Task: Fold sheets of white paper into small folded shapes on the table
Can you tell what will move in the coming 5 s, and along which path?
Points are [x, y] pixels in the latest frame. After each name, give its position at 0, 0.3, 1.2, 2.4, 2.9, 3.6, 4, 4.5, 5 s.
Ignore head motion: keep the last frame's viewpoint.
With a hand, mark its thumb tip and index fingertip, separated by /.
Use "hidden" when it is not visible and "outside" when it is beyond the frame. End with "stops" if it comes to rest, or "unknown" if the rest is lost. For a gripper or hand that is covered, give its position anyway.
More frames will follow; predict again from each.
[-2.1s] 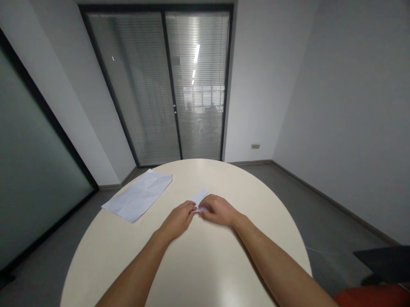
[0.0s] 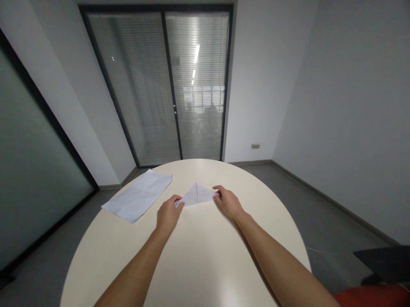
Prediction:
right hand: [216, 196]/[214, 189] [217, 196]/[215, 194] [216, 197]/[213, 196] [210, 200]/[211, 203] stops

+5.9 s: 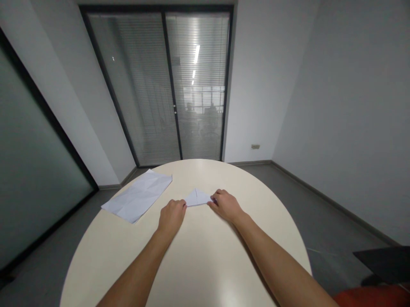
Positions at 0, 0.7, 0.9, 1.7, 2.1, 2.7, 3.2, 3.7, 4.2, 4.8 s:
small folded white paper: [197, 199] [198, 198] [198, 198] [199, 197] [201, 199] [198, 202] [198, 202] [198, 203] [198, 205] [201, 212]
left hand: [185, 206]/[185, 206] [185, 206]/[185, 206] [185, 206]/[185, 206] [185, 204]/[184, 204] [186, 203]/[187, 204] [190, 206]/[187, 192] [192, 209]/[194, 198] [192, 207]/[194, 203] [194, 211]/[196, 205] [196, 217]/[199, 213]
right hand: [209, 202]/[213, 204] [216, 200]/[211, 200] [216, 200]/[212, 200] [218, 197]/[210, 194] [219, 193]/[210, 189] [208, 194]/[201, 190] [202, 207]/[195, 205] [204, 216]/[194, 211] [203, 217]/[196, 205] [200, 218]/[198, 199]

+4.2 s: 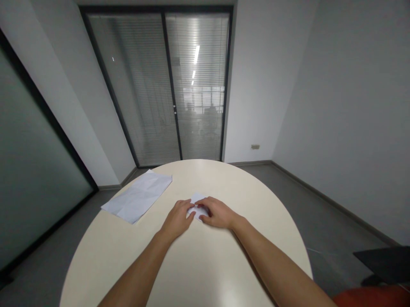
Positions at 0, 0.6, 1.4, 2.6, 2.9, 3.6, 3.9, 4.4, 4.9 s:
left hand: [193, 211]/[196, 205] [195, 217]/[199, 213] [197, 223]/[200, 211] [195, 218]/[196, 210] [194, 216]/[195, 208] [195, 217]/[200, 215] [196, 217]/[200, 215] [195, 214]/[199, 215] [192, 212]/[195, 213]
right hand: [202, 218]/[195, 206] [199, 218]/[197, 200] [202, 205]/[198, 202] [204, 210]/[201, 202] [200, 219]/[196, 207] [203, 223]/[199, 213] [202, 216]/[203, 217] [202, 214]/[202, 215] [206, 212]/[204, 213]

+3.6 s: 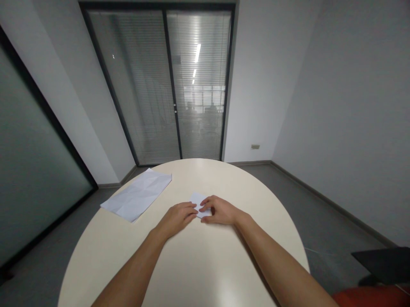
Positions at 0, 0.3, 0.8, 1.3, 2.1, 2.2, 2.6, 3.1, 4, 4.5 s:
small folded white paper: [199, 205] [199, 205] [198, 205] [198, 208] [198, 209] [198, 209] [198, 209] [199, 210] [199, 212] [201, 214]
left hand: [195, 215]/[199, 214] [195, 216]/[199, 214] [194, 213]/[199, 214] [192, 211]/[194, 211] [190, 206]/[192, 206] [189, 206]/[192, 206] [189, 206]/[192, 204] [189, 205]/[191, 200] [188, 206]/[191, 201] [192, 211]/[200, 207]
right hand: [202, 222]/[199, 212] [202, 215]/[202, 216] [201, 213]/[202, 214] [205, 211]/[204, 212] [206, 205]/[202, 205] [206, 204]/[202, 204] [206, 204]/[202, 203] [207, 202]/[203, 200] [207, 202]/[201, 200] [205, 205]/[199, 203]

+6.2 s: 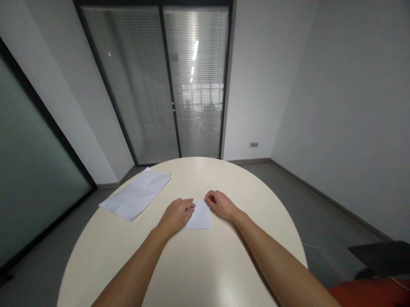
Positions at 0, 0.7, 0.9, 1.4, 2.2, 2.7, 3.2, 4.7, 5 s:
small folded white paper: [199, 214] [196, 217] [195, 207] [194, 196] [196, 203] stops
left hand: [192, 209]/[196, 207] [190, 204]/[191, 205] [183, 198]/[186, 198] [183, 196]/[184, 195] [186, 211]/[193, 207] [189, 212]/[196, 206] [190, 212]/[200, 206] [193, 212]/[197, 214] [193, 213]/[196, 215]
right hand: [207, 200]/[206, 202] [200, 205]/[197, 197] [201, 208]/[198, 196] [206, 195]/[203, 195] [207, 211]/[201, 210] [205, 212]/[197, 202] [209, 211]/[202, 206] [206, 210]/[202, 211] [205, 209]/[202, 211]

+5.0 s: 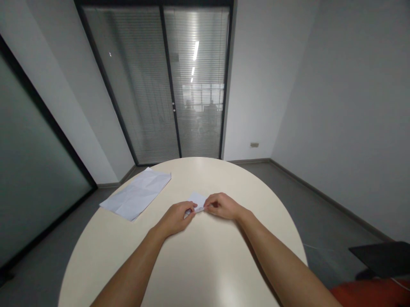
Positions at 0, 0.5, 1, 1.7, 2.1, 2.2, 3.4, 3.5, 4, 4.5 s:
left hand: [194, 213]/[197, 215] [193, 207]/[194, 211] [191, 205]/[194, 200] [189, 206]/[191, 198] [190, 207]/[194, 202] [191, 207]/[194, 202] [195, 212]/[197, 202] stops
right hand: [207, 209]/[203, 211] [205, 204]/[205, 206] [206, 199]/[202, 200] [208, 201]/[199, 194] [205, 204]/[200, 201] [205, 205]/[200, 202] [207, 208]/[202, 207] [207, 207]/[204, 207] [206, 203]/[204, 202] [209, 200]/[204, 200]

